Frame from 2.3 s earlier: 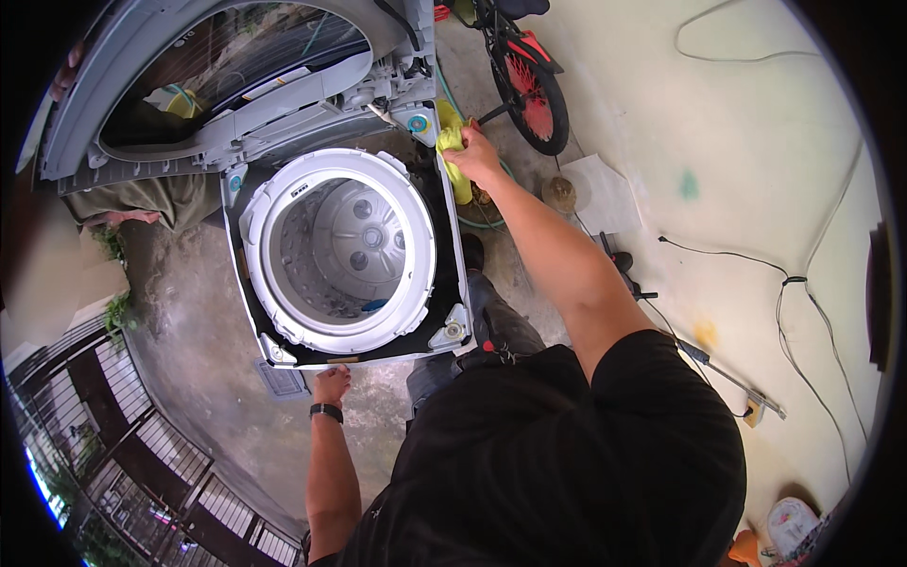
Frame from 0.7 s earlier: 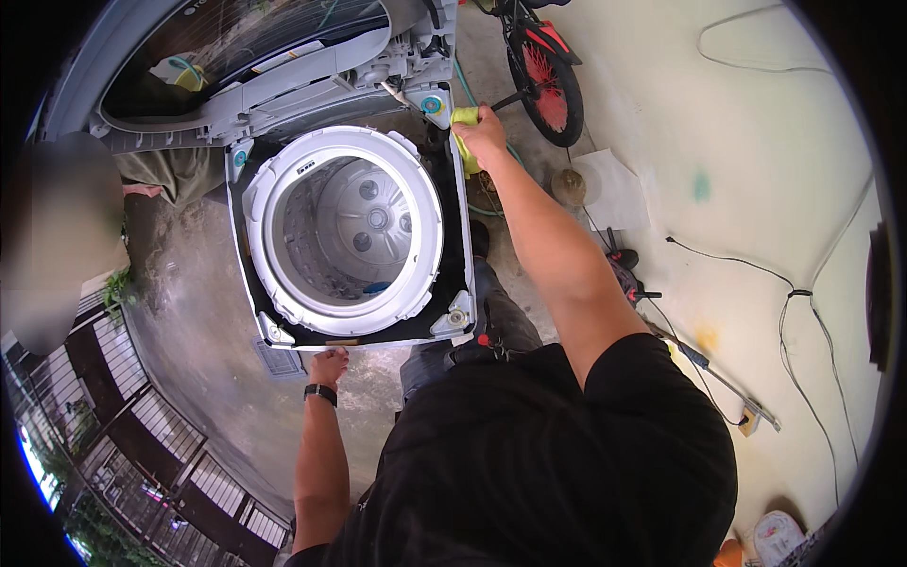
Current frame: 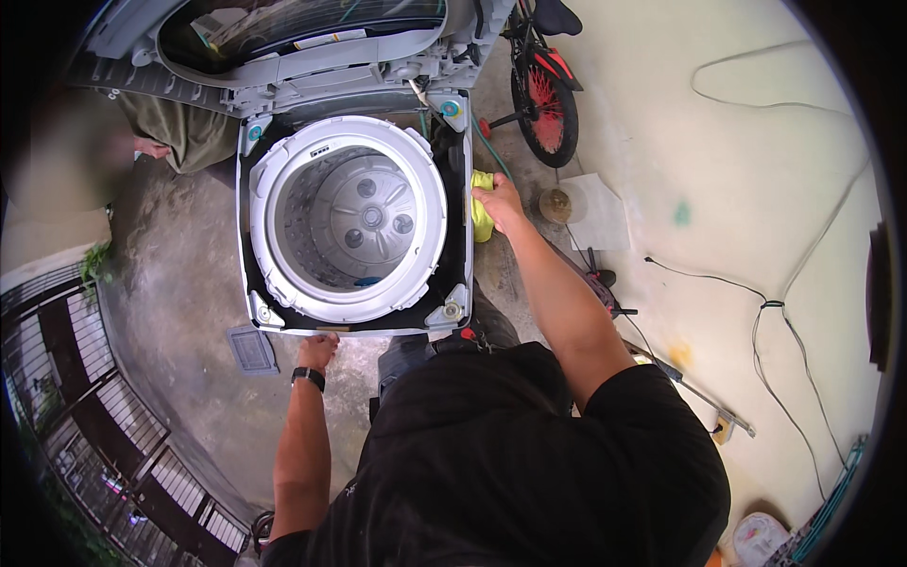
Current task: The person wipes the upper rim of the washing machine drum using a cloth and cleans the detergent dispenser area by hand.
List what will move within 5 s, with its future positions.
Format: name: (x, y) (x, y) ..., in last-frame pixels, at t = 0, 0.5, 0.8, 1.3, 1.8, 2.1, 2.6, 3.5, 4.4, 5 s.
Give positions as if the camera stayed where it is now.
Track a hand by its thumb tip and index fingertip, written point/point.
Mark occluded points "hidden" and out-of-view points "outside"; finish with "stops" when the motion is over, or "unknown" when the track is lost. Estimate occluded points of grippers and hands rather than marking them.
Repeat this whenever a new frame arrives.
yellow-green cloth: (482, 204) (487, 272) (491, 275) (514, 281) (485, 258) (466, 251) (465, 157) (471, 140) (471, 166) (469, 228)
left hand: (334, 331)/(337, 342) (343, 327)/(342, 336) (341, 323)/(341, 334) (339, 350)/(345, 356) (379, 302)/(383, 292) (429, 293)/(430, 286) (404, 331)/(400, 327) (397, 357)/(394, 353) (405, 350)/(402, 347) (394, 362)/(390, 358)
right hand: (471, 190)/(479, 185) (478, 273)/(482, 261) (486, 270)/(488, 260) (547, 273)/(541, 259) (480, 261)/(488, 238) (460, 250)/(472, 229) (459, 144)/(471, 134) (462, 111)/(469, 105) (462, 153)/(472, 145) (457, 218)/(469, 201)

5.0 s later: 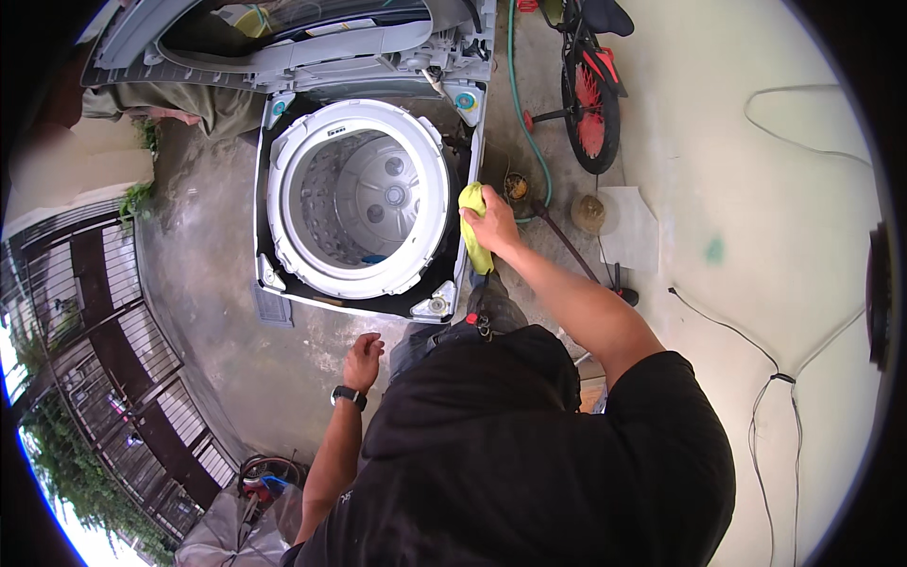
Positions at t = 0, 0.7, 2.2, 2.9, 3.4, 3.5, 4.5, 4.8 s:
yellow-green cloth: (473, 224) (534, 204) (178, 273) (268, 176) (235, 249) (227, 256) (278, 148) (285, 145)
left hand: (378, 342)/(377, 337) (339, 375)/(342, 369) (167, 278)/(182, 256) (245, 183)/(256, 173) (218, 249)/(231, 234) (211, 254)/(227, 240) (291, 138)/(289, 123) (290, 137)/(286, 126)
right hand: (462, 213)/(479, 196) (552, 194)/(558, 179) (237, 230)/(246, 232) (288, 124)/(303, 112) (262, 231)/(271, 218) (245, 247)/(255, 230) (417, 378)/(438, 368) (421, 364)/(442, 353)

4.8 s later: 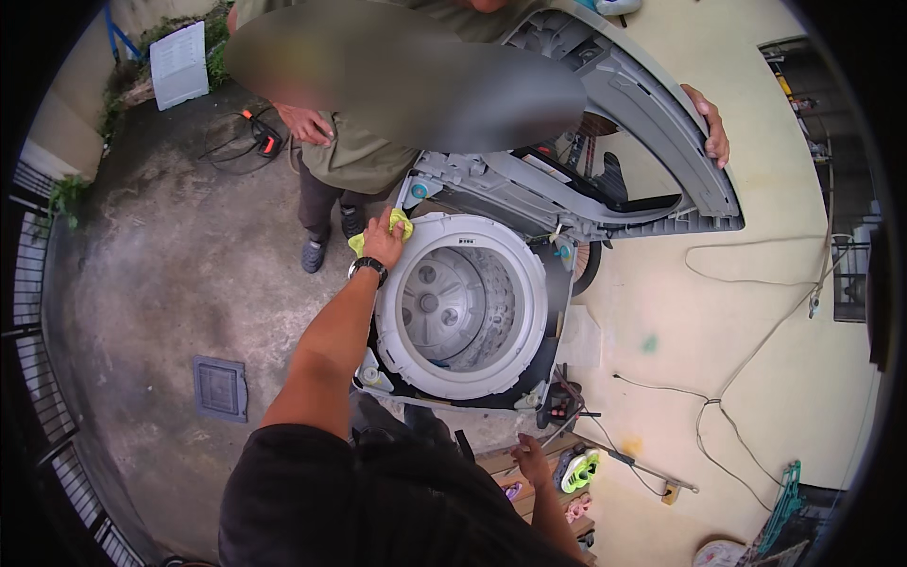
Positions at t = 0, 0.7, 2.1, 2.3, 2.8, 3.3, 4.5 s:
yellow-green cloth: (385, 228) (394, 221) (322, 364) (313, 382) (320, 415) (323, 416) (356, 333)
left hand: (402, 224)/(388, 207) (407, 200)/(396, 204) (317, 344)/(318, 348) (318, 363)/(318, 367) (295, 394)/(302, 391) (287, 396)/(307, 384) (371, 337)/(361, 335)
right hand: (512, 448)/(518, 438) (532, 453)/(537, 442) (519, 425)/(523, 412) (522, 445)/(524, 433) (437, 450)/(434, 430) (335, 438)/(343, 417) (451, 478)/(453, 467)

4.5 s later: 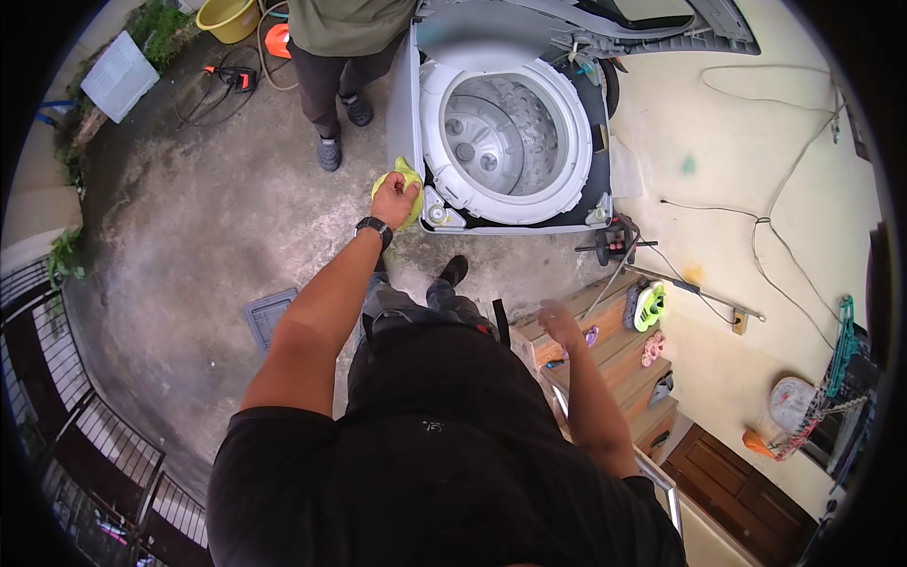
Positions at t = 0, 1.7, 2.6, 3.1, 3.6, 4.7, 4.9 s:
yellow-green cloth: (402, 187) (663, 424) (633, 331) (629, 314) (629, 267) (603, 165) (588, 136)
left hand: (420, 185)/(408, 187) (671, 442)/(679, 415) (661, 327)/(664, 311) (628, 338)/(637, 315) (782, 363)/(795, 356) (584, 250)/(578, 228) (538, 271)/(529, 255)
right hand: (540, 315)/(538, 303) outside (639, 327)/(630, 307) (635, 324)/(627, 308) (644, 277)/(638, 267) (599, 160)/(591, 155) (587, 137)/(585, 137)

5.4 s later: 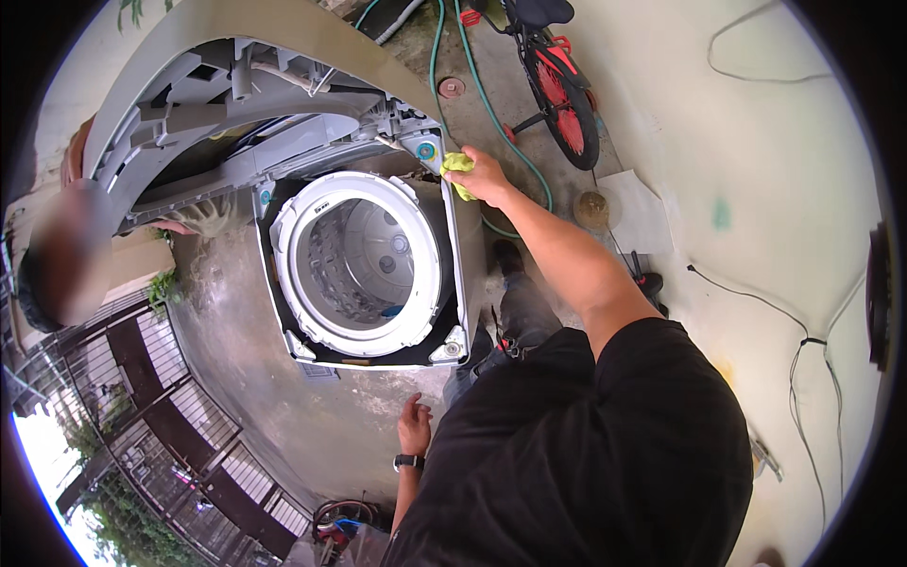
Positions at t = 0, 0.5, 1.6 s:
yellow-green cloth: (458, 170) (459, 175) (471, 226)
left hand: (423, 407)/(420, 396) (436, 421)/(432, 411) (456, 422)/(453, 412)
right hand: (447, 173)/(459, 153) (448, 167)/(452, 160) (457, 208)/(462, 203)

